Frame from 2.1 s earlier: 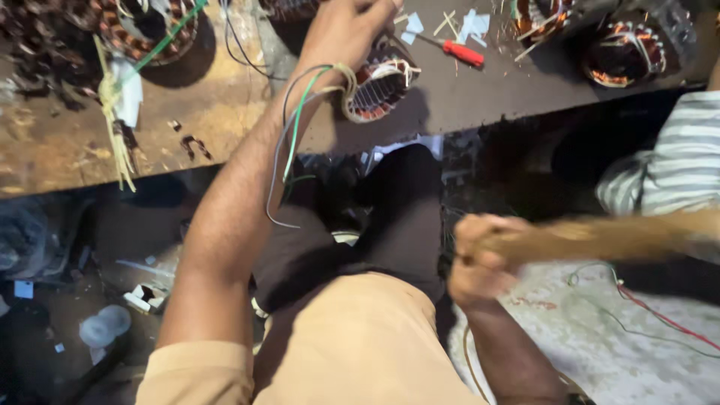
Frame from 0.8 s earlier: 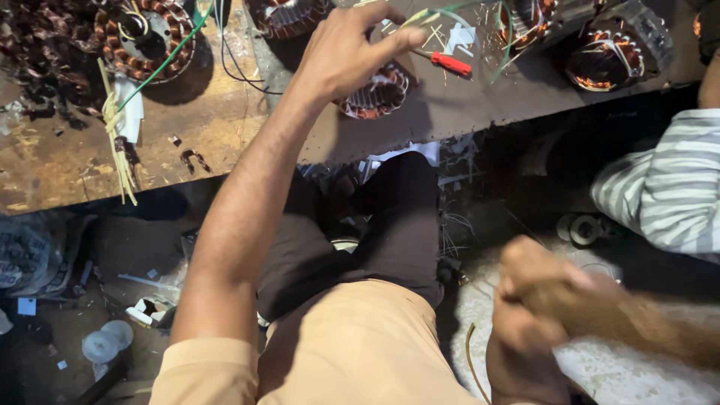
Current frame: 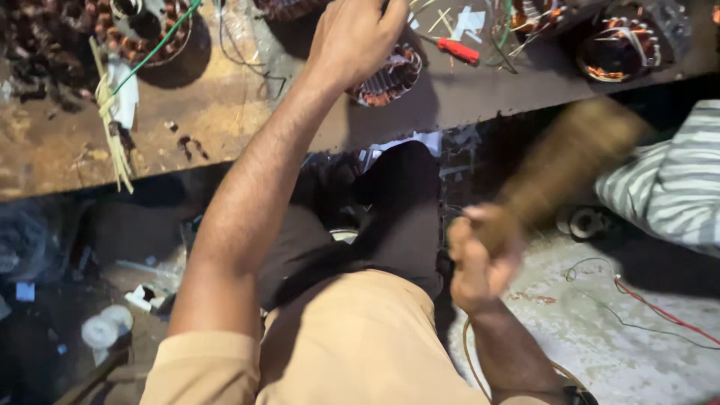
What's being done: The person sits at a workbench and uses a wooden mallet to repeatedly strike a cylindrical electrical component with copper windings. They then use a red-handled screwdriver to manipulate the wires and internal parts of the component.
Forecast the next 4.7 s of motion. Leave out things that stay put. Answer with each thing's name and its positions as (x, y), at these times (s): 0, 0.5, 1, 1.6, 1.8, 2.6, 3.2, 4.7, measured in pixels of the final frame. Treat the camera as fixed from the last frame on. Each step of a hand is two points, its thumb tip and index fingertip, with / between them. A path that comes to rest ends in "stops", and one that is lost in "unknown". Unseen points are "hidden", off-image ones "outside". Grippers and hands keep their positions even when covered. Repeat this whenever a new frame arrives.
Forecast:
wooden mallet: (554, 171) (485, 159) (530, 154) (423, 180) (542, 184) (469, 130) (595, 170) (484, 158)
copper-wound stator with lead wires: (379, 63) (382, 73) (365, 80) (372, 86) (372, 84) (354, 125) (358, 90) (384, 103)
left hand: (399, 3)/(394, 12) (405, 57)/(399, 21) (397, 11)/(384, 23) (403, 15)/(390, 26) (405, 16)/(385, 22) (319, 35)/(352, 68) (376, 19)/(361, 28) (396, 102)/(389, 46)
right hand: (461, 231)/(464, 211) (461, 209)/(463, 194) (491, 240)/(495, 214) (413, 215)/(425, 206) (450, 231)/(461, 215) (445, 182)/(456, 163) (543, 263)/(560, 224) (470, 210)/(459, 196)

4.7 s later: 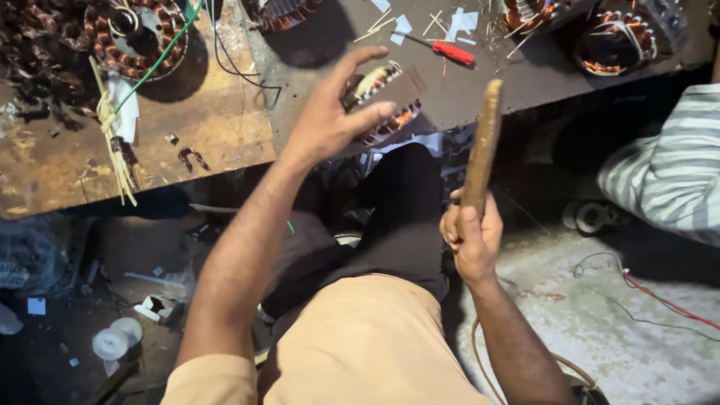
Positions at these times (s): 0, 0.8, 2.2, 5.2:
wooden mallet: (481, 155) (564, 235) (464, 149) (487, 7)
copper-wound stator with lead wires: (379, 104) (368, 99) (363, 97) outside
left hand: (390, 103)/(382, 48) (381, 26)/(369, 28) (368, 26)/(364, 32) unknown
right hand: (469, 208)/(458, 195) (465, 251)/(466, 230) (454, 193)/(458, 188) (475, 63)/(497, 38)

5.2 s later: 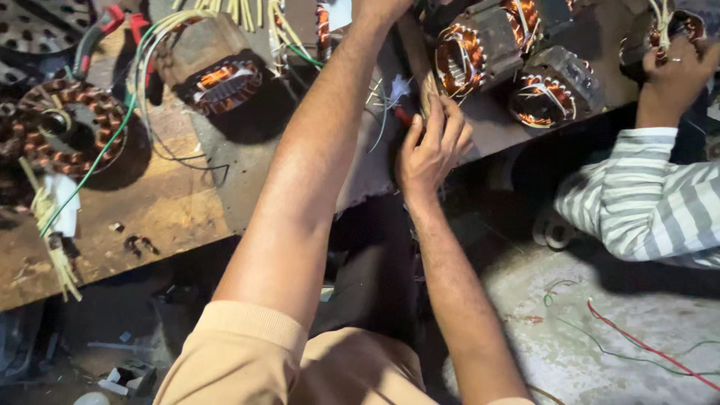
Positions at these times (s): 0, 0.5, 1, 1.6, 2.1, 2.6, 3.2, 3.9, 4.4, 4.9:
wooden mallet: (420, 65) (422, 70) (431, 80) (506, 139) (350, 247) (333, 256) (413, 268) (338, 235) (388, 231) (412, 263)
copper-wound stator with lead wires: hidden hidden (361, 101) (254, 208) (261, 199) (258, 191) (266, 192) (266, 196) (248, 207) (259, 177)
right hand: (416, 117)/(433, 93) (422, 115)/(442, 93) (424, 113)/(445, 92) (502, 208)/(545, 183) (348, 289)/(358, 271) (341, 290)/(358, 275) (349, 305)/(355, 286) (360, 277)/(372, 255) (385, 290)/(387, 270) (350, 273)/(369, 281)

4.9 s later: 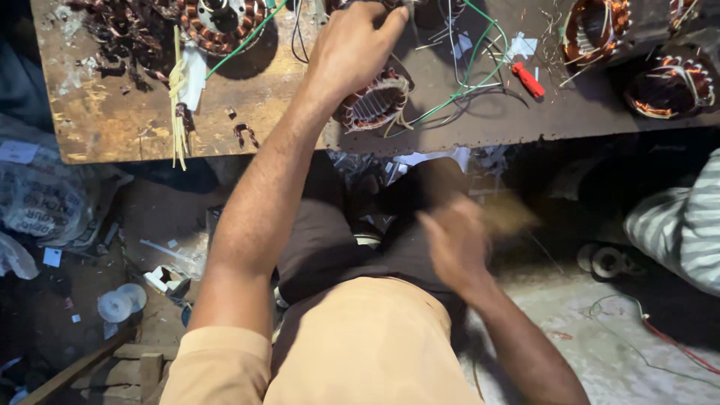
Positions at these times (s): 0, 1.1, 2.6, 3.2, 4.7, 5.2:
wooden mallet: (489, 216) (418, 167) (638, 260) (414, 167) (550, 276) (432, 168)
copper-wound stator with lead wires: (371, 90) (374, 94) (379, 73) (383, 88) (406, 89) (405, 86)
left hand: (403, 12)/(388, 17) (410, 16)/(392, 12) (412, 8)/(394, 23) (417, 5)/(396, 27) (443, 13)/(422, 32) (443, 7)/(428, 17)
right hand: (423, 213)/(438, 225) (431, 209)/(446, 202) (517, 258)/(517, 232) (422, 233)/(424, 223) (444, 203)/(456, 196) (437, 230)/(439, 213)

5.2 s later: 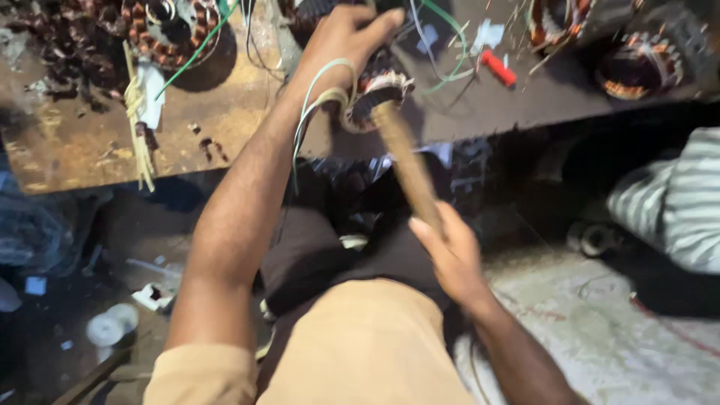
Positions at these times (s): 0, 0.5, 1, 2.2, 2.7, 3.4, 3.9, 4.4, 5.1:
wooden mallet: (408, 166) (567, 259) (420, 171) (620, 370) (435, 184) (474, 164) (509, 162) (594, 276) (487, 158)
copper-wound stator with lead wires: (374, 88) (371, 94) (376, 91) (377, 70) (386, 65) (378, 84) (358, 79) (360, 85) (367, 77)
left hand: (402, 6)/(390, 17) (408, 15)/(399, 21) (408, 23)/(390, 49) (406, 6)/(399, 3) outside/(398, 3) (371, 52)/(382, 35) (380, 3)/(361, 24) (389, 9)/(372, 14) (400, 11)/(386, 7)
right hand: (418, 228)/(419, 211) (477, 267)/(497, 241) (427, 214)/(447, 212) (510, 264)/(521, 240) (416, 203)/(422, 191) (454, 215)/(460, 206) (477, 233)/(481, 215) (453, 247)/(465, 228) (456, 218)/(468, 200)

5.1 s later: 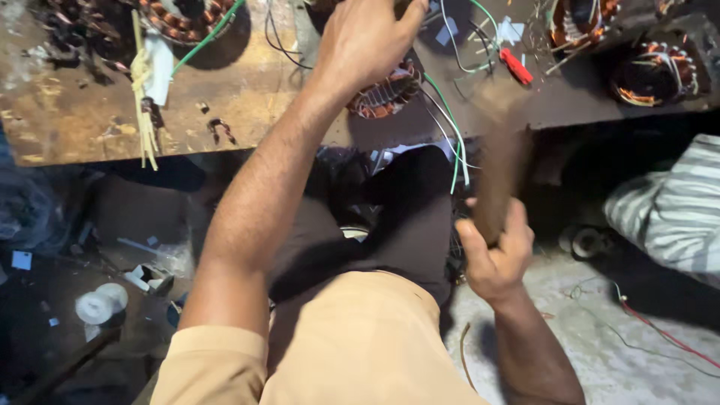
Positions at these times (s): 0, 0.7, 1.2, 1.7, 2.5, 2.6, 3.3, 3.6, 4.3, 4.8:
wooden mallet: (499, 163) (472, 144) (448, 184) (512, 171) (608, 284) (539, 253) (507, 164) (576, 331) (598, 246) (435, 169)
copper-wound stator with lead wires: (380, 77) (373, 123) (369, 92) (375, 80) (371, 95) (375, 91) (411, 94) (394, 97) (393, 102) (396, 92)
left hand: (419, 12)/(403, 7) (340, 35)/(371, 60) (388, 16)/(375, 25) (395, 15)/(378, 16) (397, 16)/(384, 13) (399, 17)/(383, 15) (440, 95)/(419, 44) (420, 26)/(401, 29) (421, 26)/(406, 29) (426, 25)/(410, 27)
right hand: (465, 222)/(478, 205) (460, 198)/(456, 193) (455, 233)/(465, 220) (472, 228)/(474, 216) (491, 284)/(504, 244) (456, 230)/(480, 207) (484, 229)/(484, 216) (451, 226)/(471, 211) (485, 259)/(496, 238) (448, 214)/(464, 200)

